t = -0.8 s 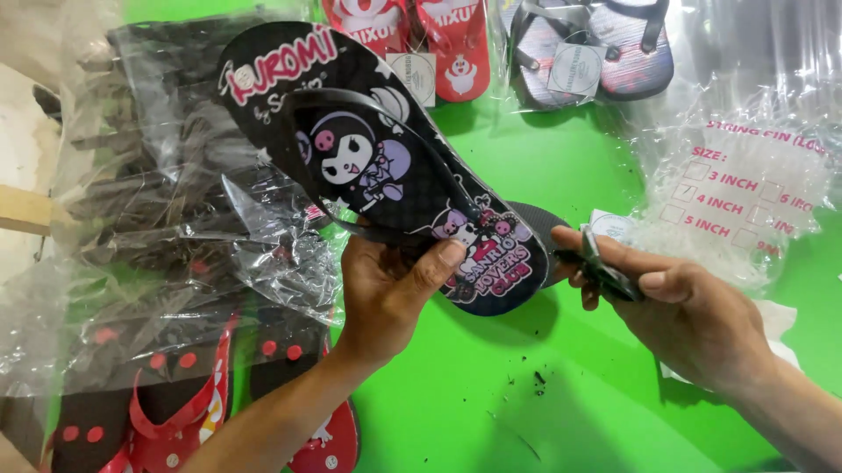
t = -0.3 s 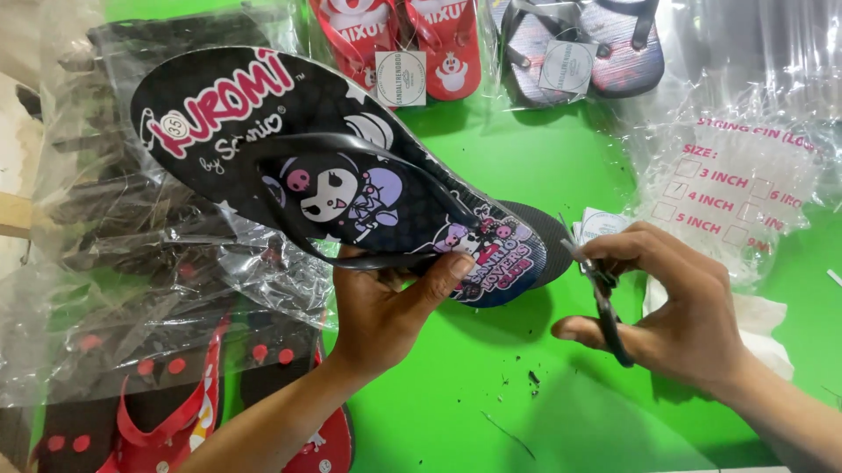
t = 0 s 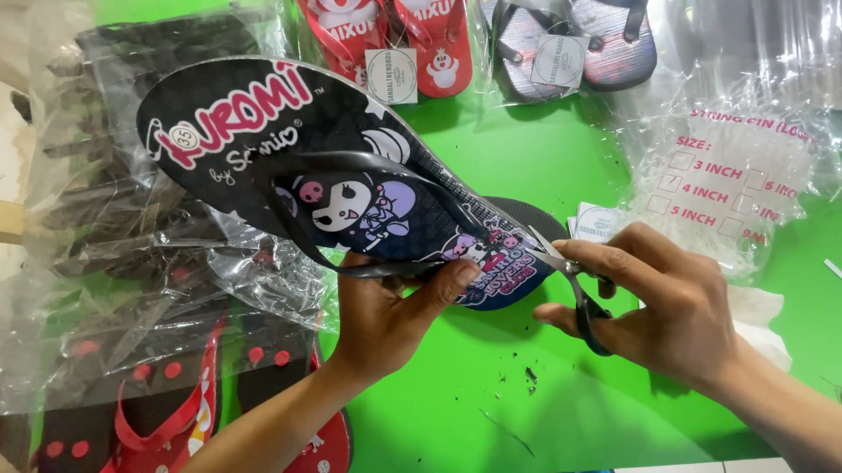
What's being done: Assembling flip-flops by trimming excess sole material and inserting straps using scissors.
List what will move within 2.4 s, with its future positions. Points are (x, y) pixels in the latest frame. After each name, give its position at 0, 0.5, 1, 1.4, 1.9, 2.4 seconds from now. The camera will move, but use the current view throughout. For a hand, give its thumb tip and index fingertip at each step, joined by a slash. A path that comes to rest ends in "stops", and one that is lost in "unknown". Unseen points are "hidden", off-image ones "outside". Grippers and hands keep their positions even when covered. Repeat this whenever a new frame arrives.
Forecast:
black Kuromi-print flip-flop: (355, 188) (351, 186) (369, 185) (374, 189) (488, 221) (543, 255)
black-handled scissors: (575, 282) (578, 285) (579, 286) (579, 282) (634, 249) (654, 239)
left hand: (471, 273)/(460, 250) (474, 271)/(465, 252) (477, 277)/(463, 244) (479, 277)/(476, 259) (502, 320)/(488, 276) (521, 352)/(518, 292)
right hand: (545, 317)/(565, 247) (545, 296)/(568, 258) (540, 303)/(572, 269) (544, 313)/(573, 261) (588, 285)/(578, 229) (607, 267)/(595, 236)

